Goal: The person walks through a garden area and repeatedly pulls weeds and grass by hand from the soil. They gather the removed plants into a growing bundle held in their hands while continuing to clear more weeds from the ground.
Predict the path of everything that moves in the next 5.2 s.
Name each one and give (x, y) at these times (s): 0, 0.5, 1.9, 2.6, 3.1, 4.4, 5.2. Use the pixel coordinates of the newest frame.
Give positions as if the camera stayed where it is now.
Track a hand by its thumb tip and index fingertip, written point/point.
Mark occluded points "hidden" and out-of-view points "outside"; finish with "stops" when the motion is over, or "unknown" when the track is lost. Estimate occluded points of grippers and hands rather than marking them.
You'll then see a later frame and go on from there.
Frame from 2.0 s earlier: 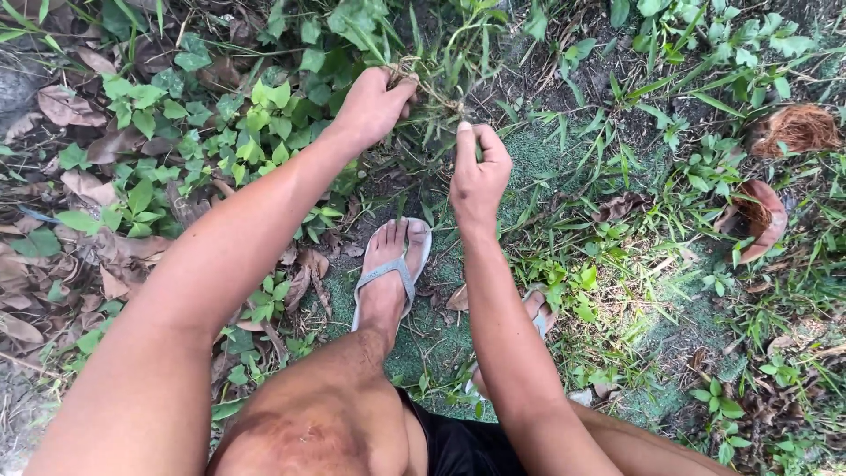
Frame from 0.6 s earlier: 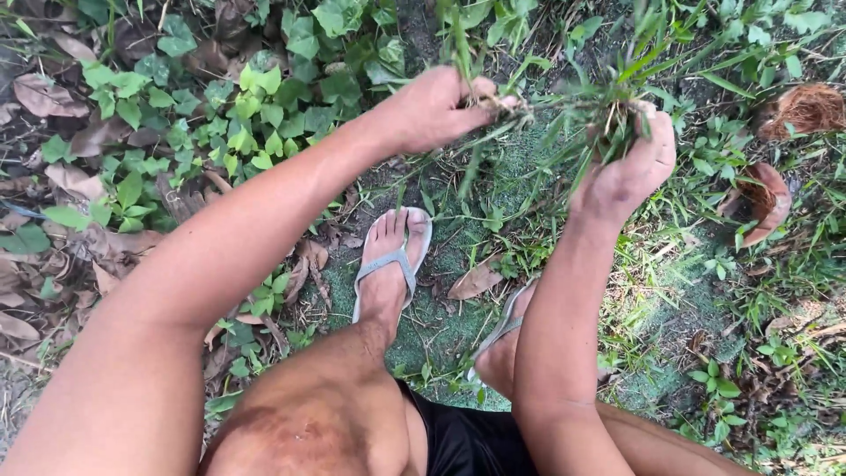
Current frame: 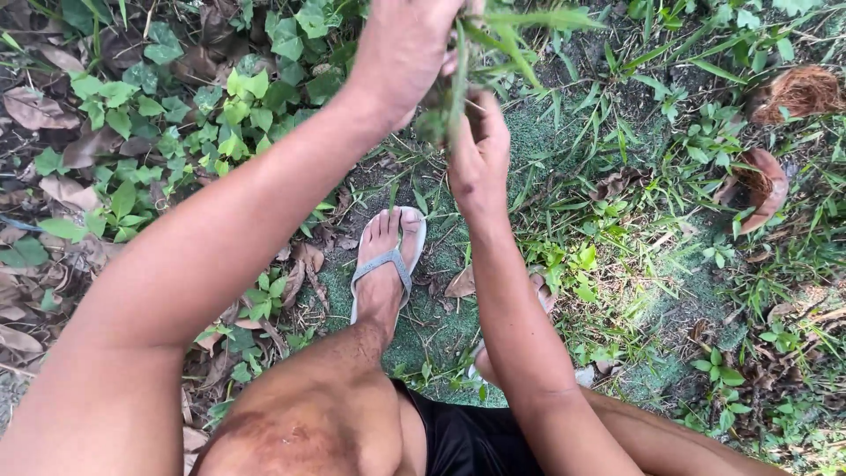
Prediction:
bundle of green weeds and grass: (452, 73) (439, 87) (440, 90) (459, 91) (422, 76) (412, 35) (413, 34)
left hand: outside/(473, 29) (479, 30)/(474, 74) (457, 78)/(442, 69) (478, 103)/(459, 127) (435, 80)/(437, 86) (431, 31)/(407, 36) (415, 38)/(398, 52)
right hand: (451, 109)/(443, 109) (587, 96)/(609, 90) (480, 153)/(500, 164) (467, 136)/(470, 161) (539, 52)/(530, 59) (519, 3)/(507, 3) (588, 25)/(593, 33)

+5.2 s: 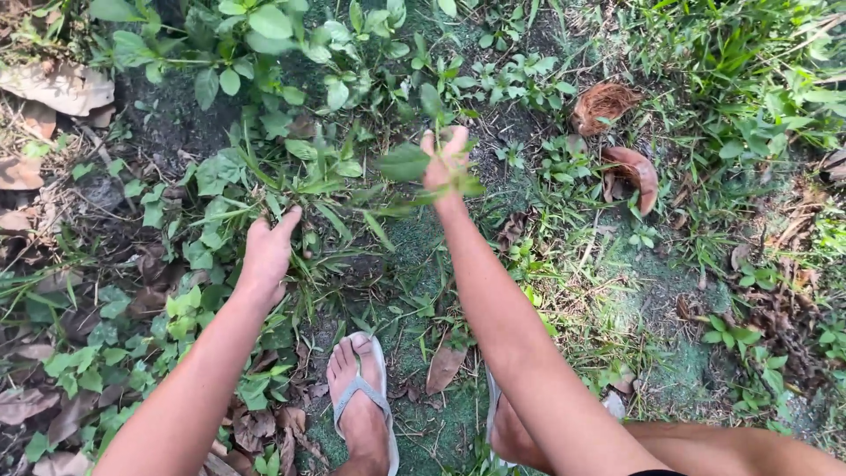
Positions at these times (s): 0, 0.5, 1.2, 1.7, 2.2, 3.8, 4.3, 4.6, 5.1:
bundle of green weeds and grass: (293, 205) (298, 198) (267, 204) (241, 222) (258, 230) (292, 197) (299, 189) (299, 185) (327, 190)
left hand: (294, 208)/(291, 220) (295, 213)/(281, 222) (259, 197)/(253, 213) (224, 214)/(226, 233) (264, 221)/(259, 236) (302, 192)/(300, 205) (303, 187)/(281, 186) (302, 182)/(277, 177) (326, 169)/(311, 168)
right hand: (424, 133)/(433, 135) (409, 178)/(408, 180) (338, 242)/(335, 223) (314, 154)/(320, 142) (295, 218)/(285, 215) (402, 152)/(376, 119) unknown

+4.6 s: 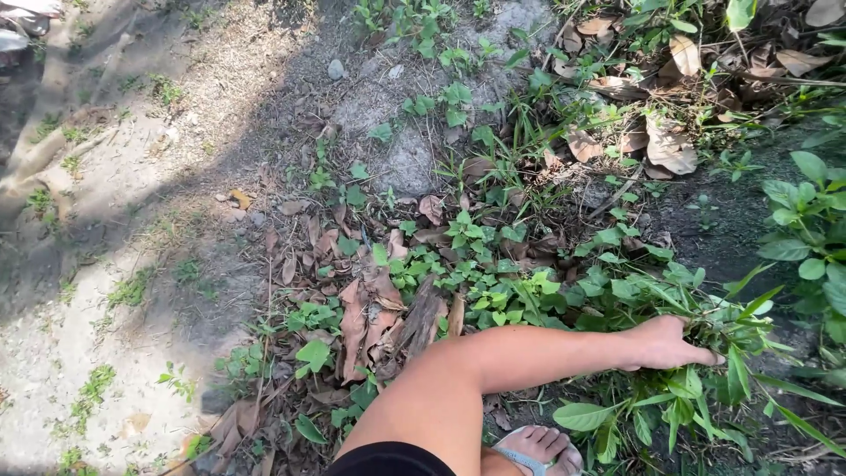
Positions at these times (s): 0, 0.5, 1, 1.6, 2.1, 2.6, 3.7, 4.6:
bundle of green weeds and grass: (701, 350) (717, 383) (743, 387) (716, 358) (717, 376) (702, 361) (708, 391) (700, 354)
left hand: (722, 361)/(685, 321) (754, 383)/(726, 356) (754, 389)/(737, 376) (722, 353)/(701, 339) (739, 369)/(710, 349) (722, 362)/(694, 332) (762, 418)/(704, 365) (712, 352)/(703, 341)

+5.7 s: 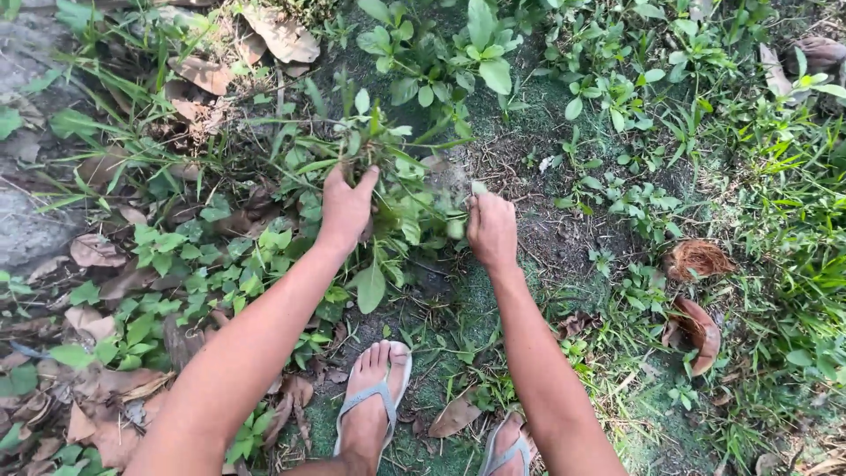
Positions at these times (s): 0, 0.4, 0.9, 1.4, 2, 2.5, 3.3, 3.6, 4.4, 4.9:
bundle of green weeds and grass: (377, 178) (401, 190) (378, 205) (368, 190) (369, 200) (363, 195) (373, 193) (364, 199) (354, 188) (345, 180)
left hand: (378, 168)/(371, 167) (415, 185)/(406, 183) (392, 208)/(385, 194) (377, 182)/(367, 174) (389, 190)/(378, 187) (378, 194)/(358, 191) (391, 195)/(373, 190) (379, 186)/(345, 190) (367, 184)/(353, 181) (349, 169)/(335, 173)
right hand: (473, 200)/(471, 208) (423, 213)/(420, 223) (443, 184)/(423, 182) (435, 112)/(436, 131) (376, 231)/(380, 216) (452, 106)/(458, 115) (389, 219)/(383, 214) (426, 173)/(415, 171) (419, 114)/(423, 102) (423, 118)/(422, 110)

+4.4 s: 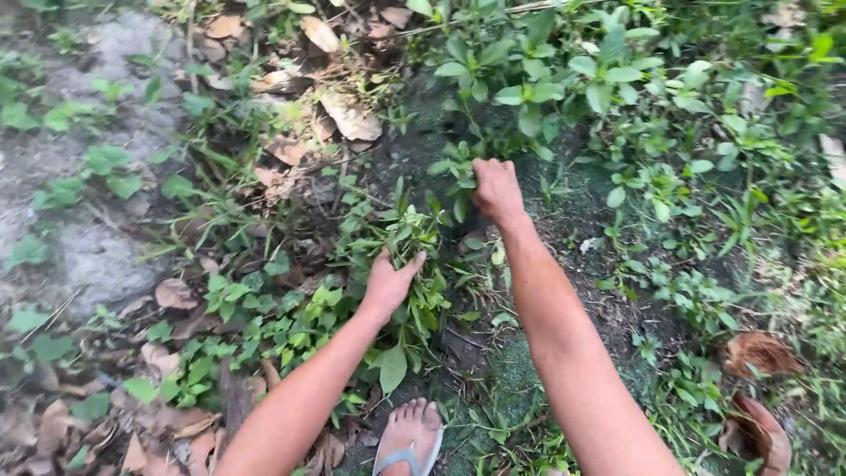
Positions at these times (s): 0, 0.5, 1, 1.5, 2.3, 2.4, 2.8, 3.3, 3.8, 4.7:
bundle of green weeds and grass: (407, 258) (399, 249) (431, 235) (467, 171) (471, 113) (473, 109) (475, 122) (507, 138) (518, 41) (448, 148)
left hand: (420, 256)/(406, 251) (404, 241)/(390, 241) (467, 224)/(463, 215) (474, 188)/(475, 170) (492, 114)/(456, 107) (492, 105)/(465, 101) (504, 124)/(470, 124) (534, 140)/(498, 141) (517, 3)/(543, 25) (464, 131)/(420, 137)
right hand: (471, 187)/(475, 177) (475, 194)/(474, 186) (468, 248)/(457, 213) (503, 180)/(504, 164) (502, 143)/(506, 146) (503, 148)/(504, 153) (534, 137)/(529, 155) (535, 161)/(518, 171) (538, 23)/(524, 27) (505, 182)/(514, 198)

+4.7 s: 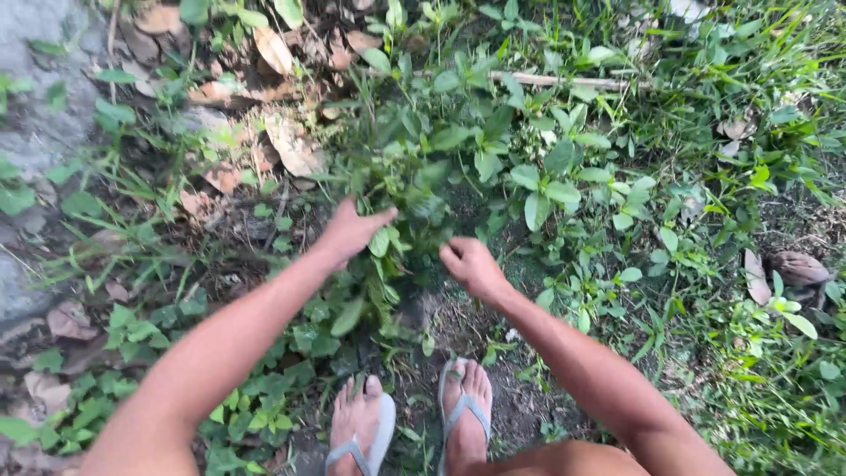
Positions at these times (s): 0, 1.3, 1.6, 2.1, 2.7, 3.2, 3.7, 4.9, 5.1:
bundle of green weeds and grass: (383, 218) (405, 222) (387, 218) (403, 227) (371, 217) (384, 219) (391, 208) (389, 218) (392, 216)
left hand: (399, 210)/(358, 197) (400, 225)/(393, 211) (385, 222)/(380, 207) (402, 222)/(393, 217) (367, 213)/(359, 204) (396, 218)/(385, 209) (406, 197)/(382, 198) (391, 220)/(381, 213) (397, 214)/(371, 205)
right hand: (440, 257)/(448, 272) (453, 201)/(464, 193) (530, 210)/(534, 210) (452, 236)/(439, 245) (426, 186)/(418, 178) (461, 155)/(465, 169) (406, 229)/(404, 221) (446, 167)/(452, 183) (405, 229)/(400, 242)

